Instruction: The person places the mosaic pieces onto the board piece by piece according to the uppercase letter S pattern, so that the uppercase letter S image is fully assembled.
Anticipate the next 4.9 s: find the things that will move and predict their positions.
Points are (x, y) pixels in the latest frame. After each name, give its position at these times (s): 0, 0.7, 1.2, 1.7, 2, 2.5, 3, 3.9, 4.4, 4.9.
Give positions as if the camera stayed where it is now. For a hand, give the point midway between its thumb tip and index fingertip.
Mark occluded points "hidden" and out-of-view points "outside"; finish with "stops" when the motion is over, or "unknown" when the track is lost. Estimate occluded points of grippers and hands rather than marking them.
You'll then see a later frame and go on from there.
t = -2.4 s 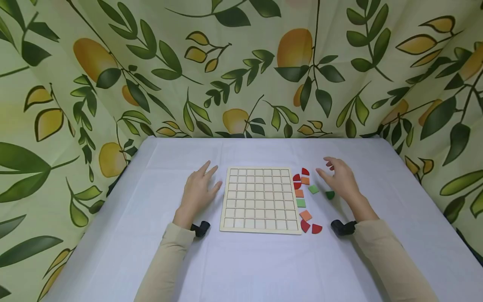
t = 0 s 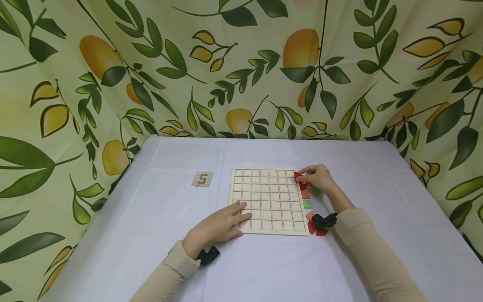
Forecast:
red quarter-circle mosaic piece: (297, 175) (284, 177) (277, 179) stops
right hand: (301, 177) (287, 179) (280, 180) (276, 181) (275, 181) (276, 182) (281, 179) (297, 178) (309, 178) (315, 179)

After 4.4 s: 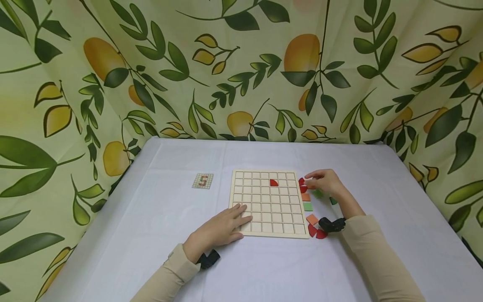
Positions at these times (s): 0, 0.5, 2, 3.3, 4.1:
orange square mosaic piece: hidden (310, 185) (309, 183) (296, 183) (284, 183)
right hand: (309, 181) (315, 182) (315, 184) (300, 185) (289, 184)

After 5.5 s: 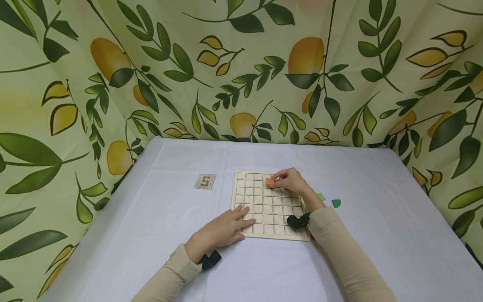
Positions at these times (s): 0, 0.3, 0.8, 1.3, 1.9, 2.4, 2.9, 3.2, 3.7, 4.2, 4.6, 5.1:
right hand: (274, 184) (272, 184) (272, 185) (271, 185) (278, 183) (289, 183) (302, 181) (307, 181) (309, 182) stops

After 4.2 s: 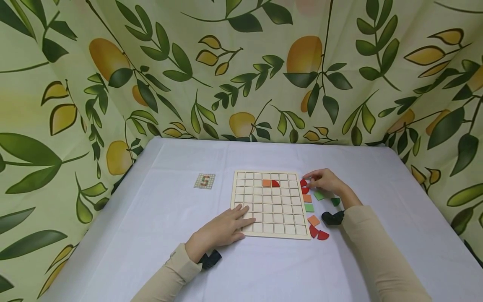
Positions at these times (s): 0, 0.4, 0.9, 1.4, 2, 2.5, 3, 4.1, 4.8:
red quarter-circle mosaic piece: (303, 183) (303, 183) (304, 182) (302, 181) (298, 182) (292, 183) (285, 182) (274, 181) (269, 181)
right hand: (309, 183) (309, 183) (310, 183) (309, 182) (304, 183) (297, 184) (291, 184) (279, 182) (274, 182)

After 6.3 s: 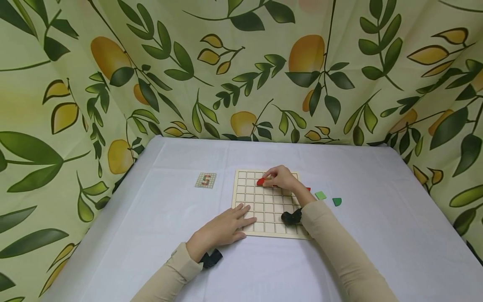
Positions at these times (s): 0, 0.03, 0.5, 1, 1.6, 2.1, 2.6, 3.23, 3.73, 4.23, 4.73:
right hand: (265, 182) (265, 182) (264, 182) (264, 183) (264, 183) (269, 183) (278, 185) (291, 187) (300, 191) (312, 192) (323, 194)

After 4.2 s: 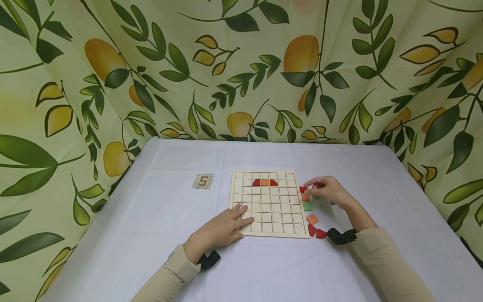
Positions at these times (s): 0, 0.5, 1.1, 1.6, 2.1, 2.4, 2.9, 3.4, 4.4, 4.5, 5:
light green square mosaic piece: (317, 195) (317, 195) (317, 194) (317, 194) (316, 193) (315, 193) (308, 192) (303, 191) (289, 192) (288, 192) (280, 191)
right hand: (309, 191) (319, 193) (322, 194) (322, 195) (322, 195) (320, 194) (315, 194) (308, 194) (295, 194) (294, 194) (285, 194)

